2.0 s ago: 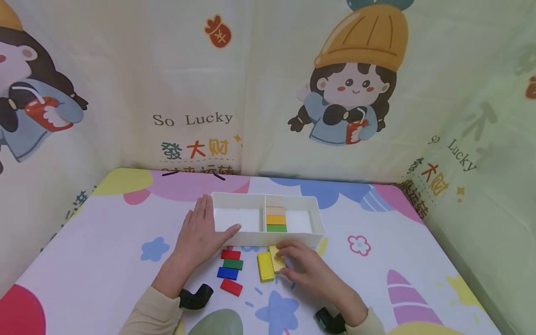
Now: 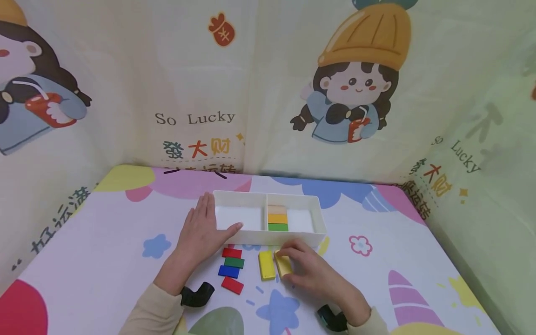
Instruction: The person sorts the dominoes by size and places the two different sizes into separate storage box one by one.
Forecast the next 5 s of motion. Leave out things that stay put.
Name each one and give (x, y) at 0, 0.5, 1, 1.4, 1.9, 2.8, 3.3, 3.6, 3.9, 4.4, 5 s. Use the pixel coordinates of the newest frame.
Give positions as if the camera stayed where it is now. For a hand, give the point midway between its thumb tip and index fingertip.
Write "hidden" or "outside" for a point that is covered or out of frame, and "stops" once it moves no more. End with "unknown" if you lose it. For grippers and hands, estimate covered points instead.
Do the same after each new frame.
pale yellow large domino: (284, 264) (286, 264) (288, 261) (290, 260) (291, 258) (296, 252) (304, 235) (304, 225) (303, 222) (301, 218) (296, 216)
right hand: (279, 271) (279, 271) (286, 266) (289, 263) (290, 262) (295, 256) (303, 239) (303, 228) (302, 224) (300, 219) (295, 217)

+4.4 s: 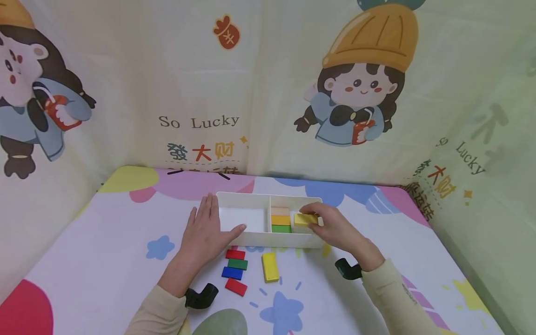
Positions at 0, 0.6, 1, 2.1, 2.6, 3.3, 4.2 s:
right hand: (305, 221) (299, 219) (300, 216) (294, 214) (293, 215) (295, 218) (294, 244)

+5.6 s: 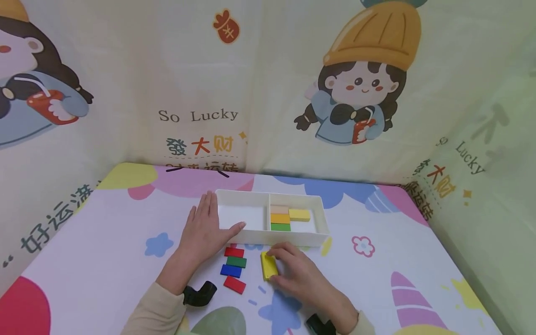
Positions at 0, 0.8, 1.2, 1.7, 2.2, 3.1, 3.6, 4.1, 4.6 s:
bright yellow large domino: (270, 266) (276, 267) (276, 266) (280, 263) (282, 258) (291, 257) (295, 251) (297, 243) (303, 234)
right hand: (266, 271) (272, 271) (270, 272) (279, 266) (281, 263) (286, 260) (290, 255) (293, 247) (299, 235)

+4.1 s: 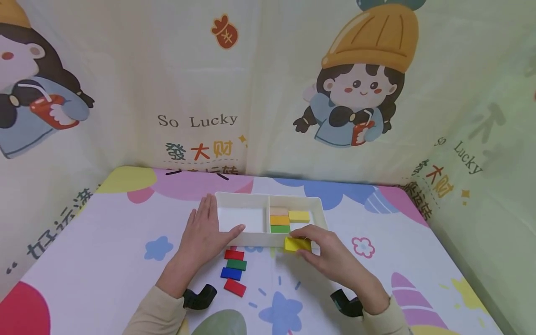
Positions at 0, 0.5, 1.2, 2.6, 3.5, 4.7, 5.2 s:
bright yellow large domino: (297, 245) (303, 235) (304, 226) stops
right hand: (293, 249) (299, 237) (300, 227) (298, 226) (294, 227) (307, 223) (311, 216)

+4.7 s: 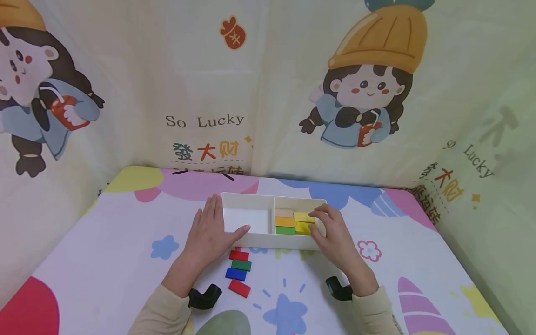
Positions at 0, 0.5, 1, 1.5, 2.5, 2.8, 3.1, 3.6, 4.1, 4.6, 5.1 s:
small dark green domino: (241, 265) (241, 265) (241, 265) (241, 265) (241, 265) (241, 265) (241, 265) (241, 265) (246, 266) (251, 267) (252, 268)

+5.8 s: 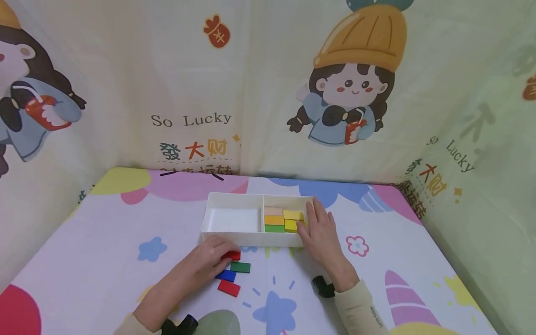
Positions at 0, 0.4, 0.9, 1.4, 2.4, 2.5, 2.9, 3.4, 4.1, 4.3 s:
small red domino: (231, 255) (235, 255) (236, 238) (240, 222) (251, 215) stops
left hand: (234, 261) (237, 260) (237, 241) (240, 225) (255, 218) (256, 217) (257, 215) (258, 216) (252, 212) (247, 212)

